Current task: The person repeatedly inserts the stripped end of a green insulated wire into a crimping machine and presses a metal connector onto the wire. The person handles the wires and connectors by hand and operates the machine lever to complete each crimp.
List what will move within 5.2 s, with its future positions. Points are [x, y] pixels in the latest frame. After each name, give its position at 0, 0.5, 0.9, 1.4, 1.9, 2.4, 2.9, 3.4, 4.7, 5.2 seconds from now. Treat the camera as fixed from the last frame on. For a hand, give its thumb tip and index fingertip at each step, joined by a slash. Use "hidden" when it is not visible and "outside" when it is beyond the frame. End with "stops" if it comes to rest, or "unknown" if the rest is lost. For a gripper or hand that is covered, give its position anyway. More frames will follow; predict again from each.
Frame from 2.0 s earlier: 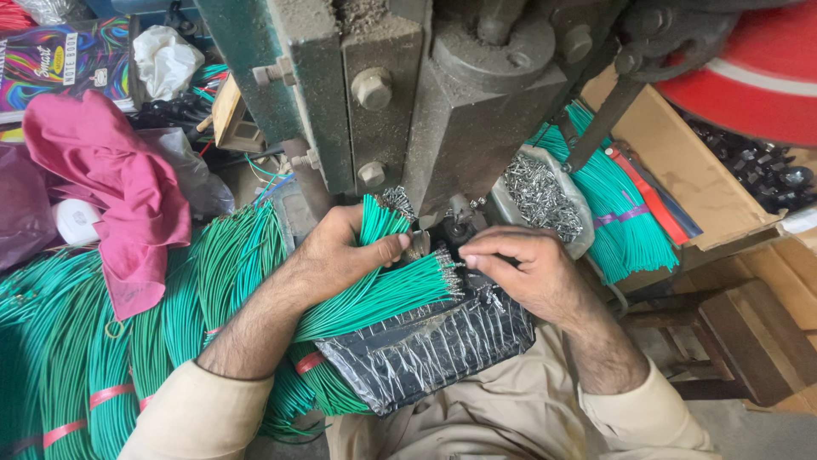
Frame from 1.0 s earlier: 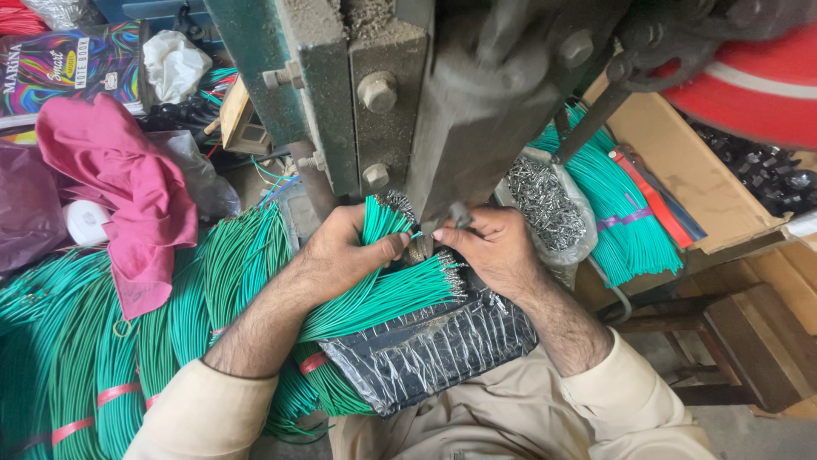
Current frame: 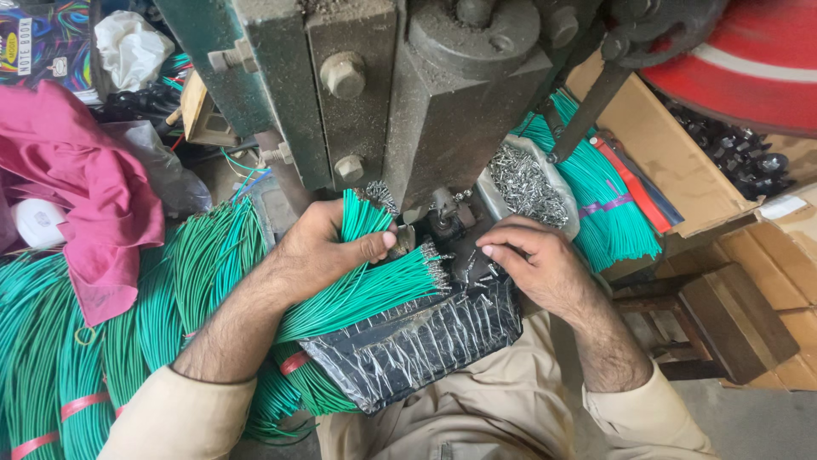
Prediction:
right hand: [487, 250]/[482, 242] [485, 243]/[482, 234] [452, 217]/[441, 208] [425, 227]/[422, 226] [432, 242]/[425, 230] [466, 237]/[458, 232] [426, 226]/[427, 226] [433, 243]/[423, 230] [435, 220]/[431, 219] [423, 228]/[425, 227]

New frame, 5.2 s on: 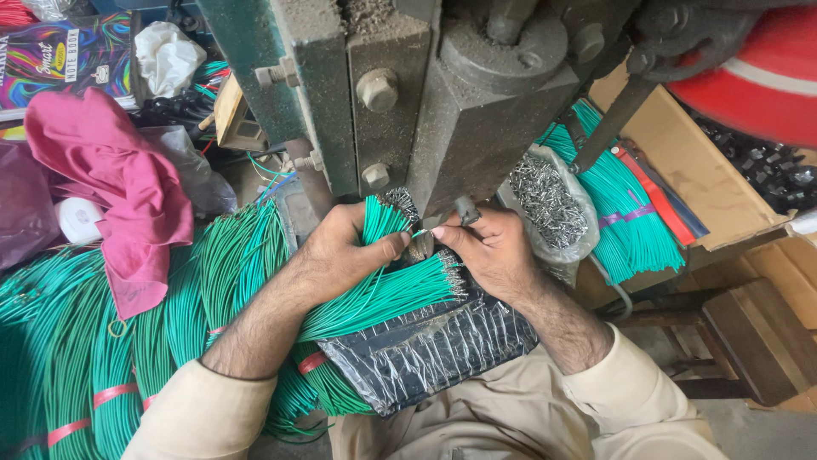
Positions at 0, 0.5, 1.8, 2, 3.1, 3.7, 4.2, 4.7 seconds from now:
right hand: [440, 234]/[442, 233] [438, 233]/[437, 230] [447, 229]/[443, 227] [440, 232]/[442, 233] [477, 228]/[470, 228] [442, 231]/[444, 230] [481, 258]/[471, 252] [490, 244]/[487, 235]

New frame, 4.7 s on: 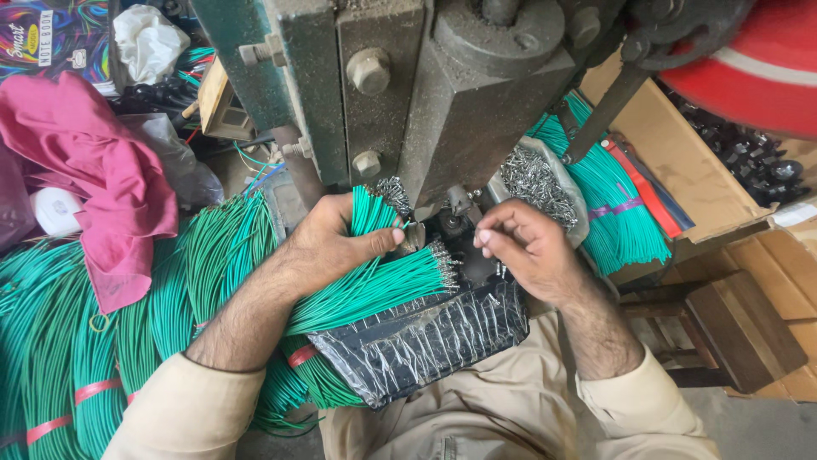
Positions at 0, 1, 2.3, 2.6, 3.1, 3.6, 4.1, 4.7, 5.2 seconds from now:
right hand: [481, 237]/[478, 228] [431, 223]/[432, 223] [467, 231]/[458, 222] [440, 222]/[435, 218] [430, 225]/[431, 225] [511, 275]/[499, 264] [466, 227]/[464, 223] [431, 225]/[433, 227] [430, 222]/[429, 222]

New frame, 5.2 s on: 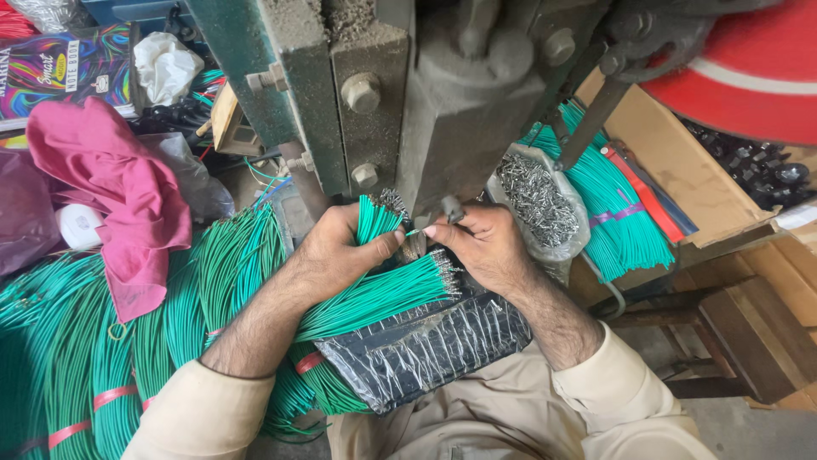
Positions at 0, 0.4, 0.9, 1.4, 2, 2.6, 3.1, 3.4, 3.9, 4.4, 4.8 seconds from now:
bundle of green wires with metal tips: [368, 294] [369, 294] [368, 295] [370, 294] [369, 294] [369, 294] [372, 295] [383, 313] [374, 312] stops
small handful of metal connectors: hidden hidden hidden hidden hidden hidden hidden [548, 197] [479, 279] stops
left hand: [400, 241]/[398, 236] [407, 260]/[403, 244] [404, 246]/[401, 240] [402, 254]/[401, 239] [403, 242]/[401, 239] [403, 249]/[400, 240] [396, 251]/[402, 250] [398, 292]/[405, 285] [406, 255]/[402, 249] stops
right hand: [434, 231]/[433, 231] [471, 262]/[463, 255] [493, 285]/[496, 277] [445, 229]/[441, 221] [434, 233]/[432, 229] [448, 250]/[440, 240] [537, 218]/[527, 206] [541, 193]/[537, 186] [487, 292]/[478, 284] [502, 279]/[493, 271] [501, 273]/[499, 268]

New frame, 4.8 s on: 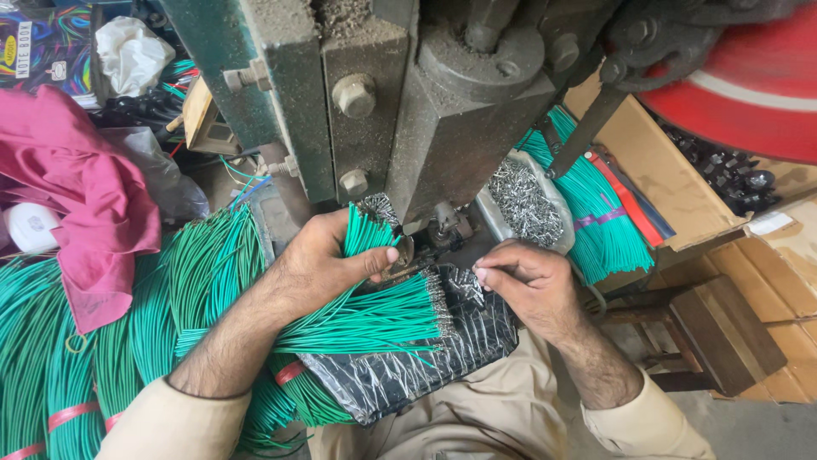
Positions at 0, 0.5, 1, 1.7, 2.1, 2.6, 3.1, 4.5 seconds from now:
left hand: [392, 258]/[383, 254] [393, 247]/[387, 245] stops
right hand: [486, 275]/[484, 270] [434, 236]/[428, 227] [423, 237]/[422, 234] [443, 254]/[436, 245] [463, 272]/[462, 261] [484, 251]/[483, 241] [465, 233]/[460, 225] [456, 286]/[454, 274]

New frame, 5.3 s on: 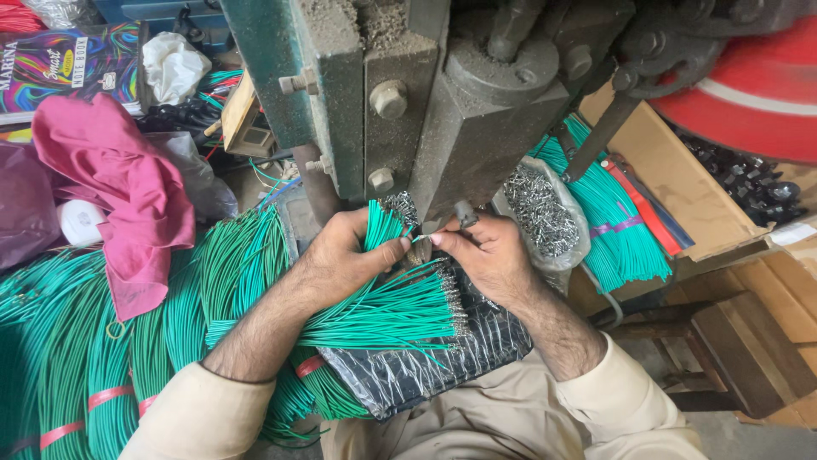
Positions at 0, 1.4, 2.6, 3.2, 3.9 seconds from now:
right hand: [437, 240]/[436, 236] [485, 235]/[476, 232] [437, 240]/[437, 239] [432, 240]/[434, 241] [441, 233]/[440, 227]

